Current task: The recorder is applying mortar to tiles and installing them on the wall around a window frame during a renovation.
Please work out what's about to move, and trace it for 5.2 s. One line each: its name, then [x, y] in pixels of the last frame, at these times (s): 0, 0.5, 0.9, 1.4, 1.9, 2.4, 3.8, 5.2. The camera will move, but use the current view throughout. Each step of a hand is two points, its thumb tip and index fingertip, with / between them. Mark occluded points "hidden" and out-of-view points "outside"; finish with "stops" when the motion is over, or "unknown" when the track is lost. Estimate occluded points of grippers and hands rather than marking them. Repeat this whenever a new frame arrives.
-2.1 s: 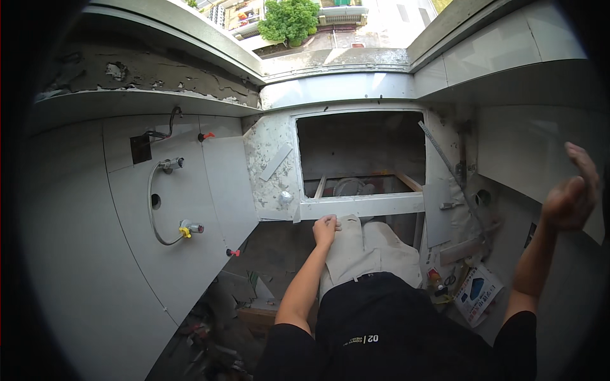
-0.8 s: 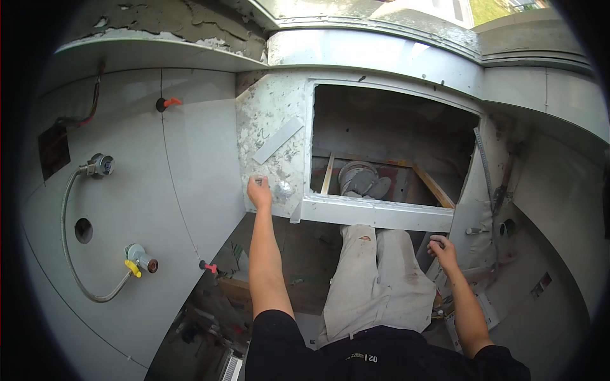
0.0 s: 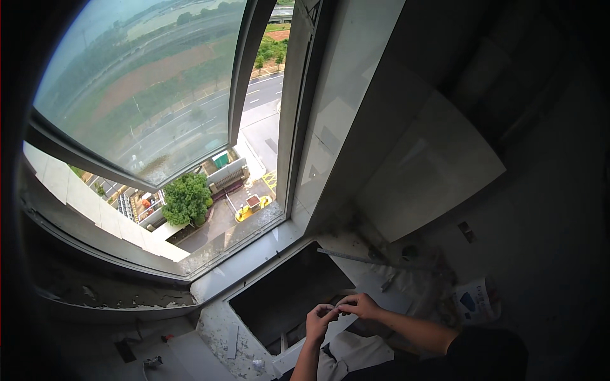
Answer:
small white cross tile spacer: [336, 307] [346, 294] [347, 290] [344, 301] [340, 311] [341, 314] hidden hidden
left hand: [337, 308]/[334, 307] [345, 296]/[345, 295] [342, 294]/[345, 290] [335, 297]/[336, 294] [338, 312]/[335, 310] [340, 314]/[337, 314] outside outside
right hand: [339, 307]/[336, 307] [349, 295]/[348, 294] [351, 292]/[352, 290] [349, 298]/[354, 298] [343, 316]/[342, 310] [344, 316]/[344, 313] [314, 185]/[311, 188] [304, 193]/[301, 196]

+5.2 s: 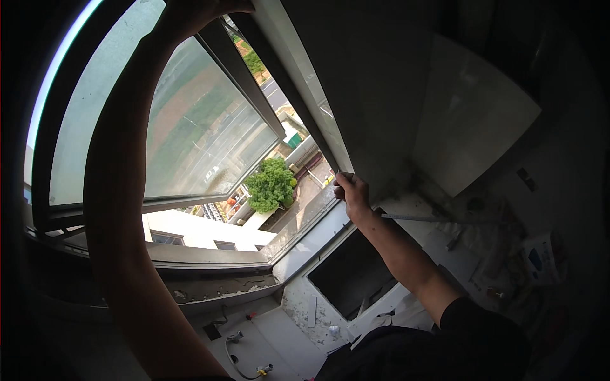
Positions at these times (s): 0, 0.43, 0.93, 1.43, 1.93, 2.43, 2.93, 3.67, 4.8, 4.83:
small white cross tile spacer: hidden [344, 194] [356, 203] [370, 227] [381, 249] [384, 254] [384, 254] [406, 157] hidden hidden
left hand: [253, 6]/outside [296, 90]/[257, 65] [325, 56]/[290, 49] [369, 140]/[373, 135] [353, 153]/[356, 143] [354, 154]/[355, 142] [354, 153]/[355, 141] [358, 146]/[357, 135] stops
right hand: [339, 176]/[337, 178] [345, 194]/[344, 196] [356, 205]/[358, 208] [403, 216]/[390, 221] [379, 251]/[381, 253] [382, 255]/[384, 257] [383, 256]/[384, 258] [406, 161]/[404, 158] [333, 132]/[336, 129] [333, 132]/[336, 129]

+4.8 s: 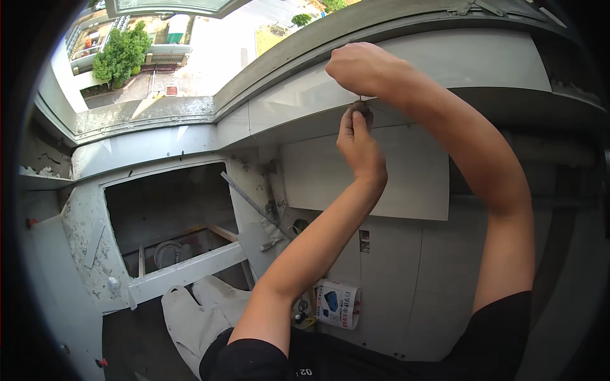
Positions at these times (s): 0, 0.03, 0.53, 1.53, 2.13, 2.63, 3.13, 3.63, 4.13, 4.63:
left hand: [353, 110]/[360, 101] [353, 110]/[360, 102] [358, 110]/[362, 100] [364, 113]/[361, 102] [366, 114]/[361, 103] [330, 90]/[329, 93] [350, 75]/[335, 83] [497, 80]/[513, 44] [507, 75]/[516, 38] [520, 40]/[531, 32]
right hand: [357, 77]/[360, 78] [358, 77]/[361, 79] [360, 77]/[362, 77] [357, 53]/[361, 54] [360, 55]/[366, 57] [383, 60]/[385, 55] [325, 237]/[326, 234] [316, 219]/[315, 218] [293, 236]/[292, 235] [274, 245]/[274, 243]

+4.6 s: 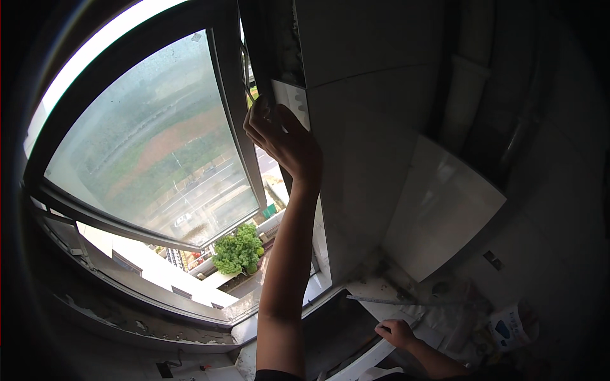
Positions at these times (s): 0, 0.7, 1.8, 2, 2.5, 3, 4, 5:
left hand: [278, 106]/[262, 95] outside outside [324, 379]/[320, 379] [358, 365]/[356, 368] outside outside outside
right hand: [376, 329]/[379, 327] [403, 353]/[407, 352] outside outside outside outside outside outside

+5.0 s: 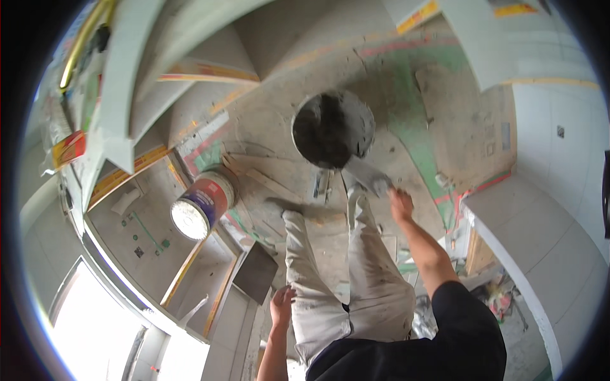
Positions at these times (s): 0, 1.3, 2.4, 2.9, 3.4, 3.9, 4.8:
steel trowel with a handle: [370, 176] [75, 277] hidden hidden hidden hidden hidden
left hand: [289, 291]/[291, 287] [106, 377]/[108, 380] unknown
right hand: [390, 194]/[391, 186] [85, 274]/[84, 264] unknown

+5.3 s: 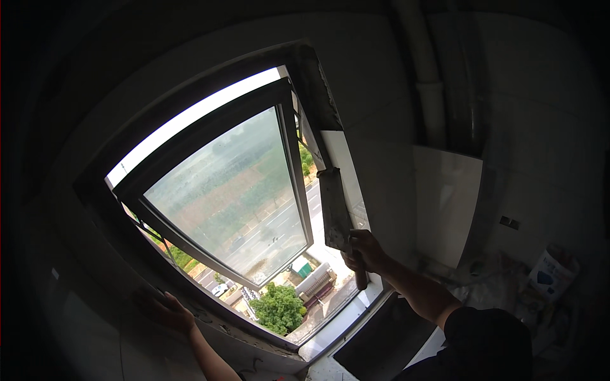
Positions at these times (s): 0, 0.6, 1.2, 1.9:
steel trowel with a handle: [336, 217] [304, 124] [310, 75] [314, 152]
right hand: [345, 237]/[347, 247] [303, 146]/[307, 155] [294, 93]/[305, 96] [314, 191]/[318, 191]

